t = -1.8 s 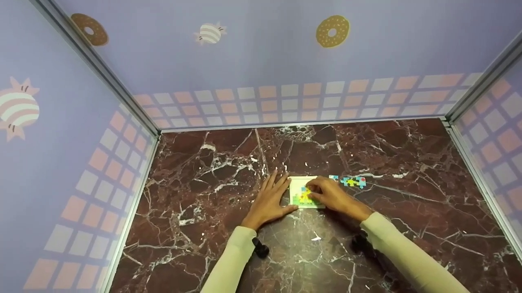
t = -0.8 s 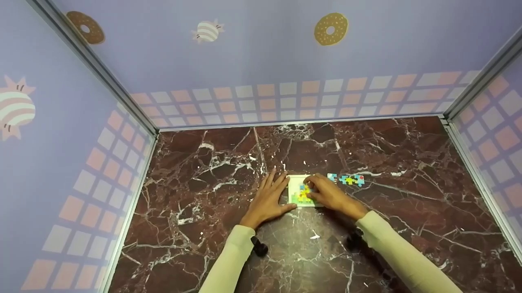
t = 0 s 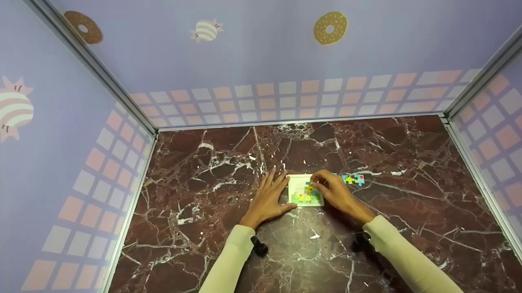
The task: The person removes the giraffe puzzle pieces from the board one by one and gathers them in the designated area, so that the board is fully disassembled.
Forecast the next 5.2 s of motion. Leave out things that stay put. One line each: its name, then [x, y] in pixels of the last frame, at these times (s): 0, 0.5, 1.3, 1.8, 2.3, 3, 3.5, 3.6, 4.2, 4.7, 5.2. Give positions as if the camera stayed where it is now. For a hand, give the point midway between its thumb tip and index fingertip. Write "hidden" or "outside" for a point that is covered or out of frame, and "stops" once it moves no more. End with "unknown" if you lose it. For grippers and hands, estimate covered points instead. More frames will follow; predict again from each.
yellow and blue cross-shaped puzzle piece: [309, 188] [323, 185] [345, 189] [347, 192] [347, 193] hidden hidden hidden hidden hidden hidden
right hand: [309, 179] [322, 175] [344, 179] [346, 181] [345, 182] [332, 186] [319, 186] [317, 187] [310, 187] stops

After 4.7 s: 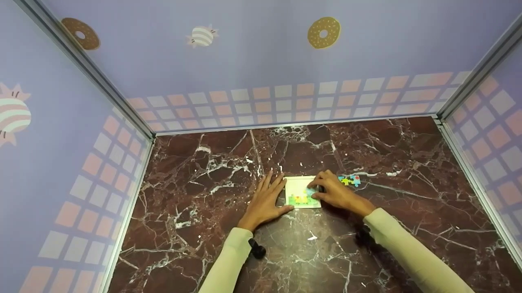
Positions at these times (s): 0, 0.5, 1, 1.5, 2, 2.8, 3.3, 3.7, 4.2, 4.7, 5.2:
light blue puzzle piece: [311, 192] [311, 191] [314, 192] [336, 188] [348, 189] [354, 193] stops
right hand: [306, 189] [307, 188] [312, 186] [331, 182] [344, 183] [353, 188] [353, 186] [353, 186] [353, 185] [354, 184] [346, 186]

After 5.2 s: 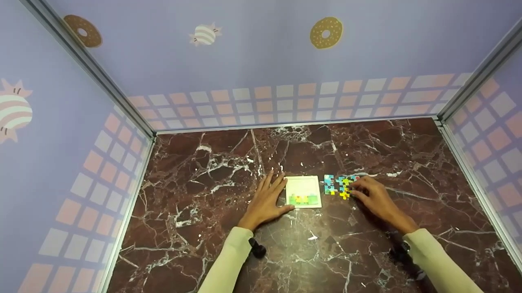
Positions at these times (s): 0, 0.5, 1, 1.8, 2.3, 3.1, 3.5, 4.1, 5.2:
green corner puzzle piece with yellow patch: [293, 200] [293, 200] [293, 200] [293, 200] [293, 201] [293, 201] [294, 200] [296, 199] [330, 198]
right hand: [347, 186] [327, 193] [310, 196] [295, 198] [294, 197] [294, 197] [295, 196] [297, 196] [332, 194]

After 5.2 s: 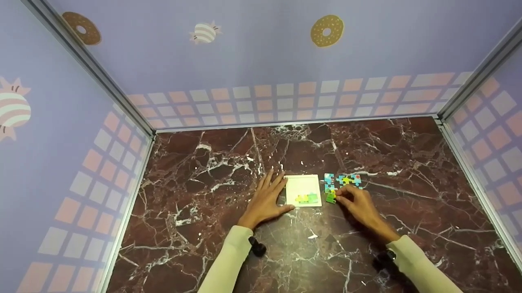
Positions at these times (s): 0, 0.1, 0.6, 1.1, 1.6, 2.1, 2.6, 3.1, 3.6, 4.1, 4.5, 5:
right hand: [333, 193] [333, 194] [331, 193] [331, 192] [320, 194] [310, 194] [301, 191] [301, 193] [301, 197] [302, 195] [302, 192] [301, 200]

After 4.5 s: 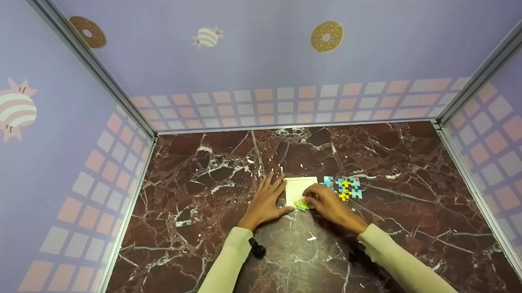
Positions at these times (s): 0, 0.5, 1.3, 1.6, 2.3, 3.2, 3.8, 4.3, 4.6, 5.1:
yellow and green puzzle piece: [301, 204] [300, 205] [327, 192] [337, 195] [342, 203] [342, 204] [342, 204] [342, 204] hidden hidden
right hand: [301, 194] [300, 202] [327, 190] [338, 192] [343, 199] [343, 199] [343, 201] [342, 199] [335, 198] [319, 196]

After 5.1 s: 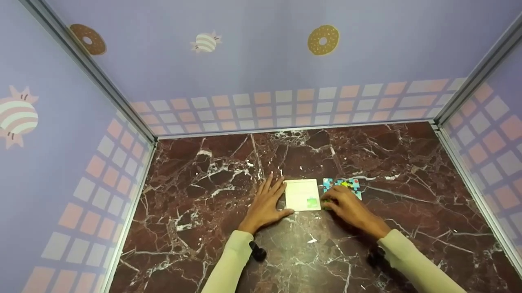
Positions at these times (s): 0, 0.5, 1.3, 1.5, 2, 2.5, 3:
green corner puzzle piece: [312, 203] [312, 203] [312, 202] [312, 202] [318, 198] [346, 195] [357, 204]
right hand: [319, 198] [312, 197] [309, 197] [309, 197] [318, 192] [344, 188] [357, 196]

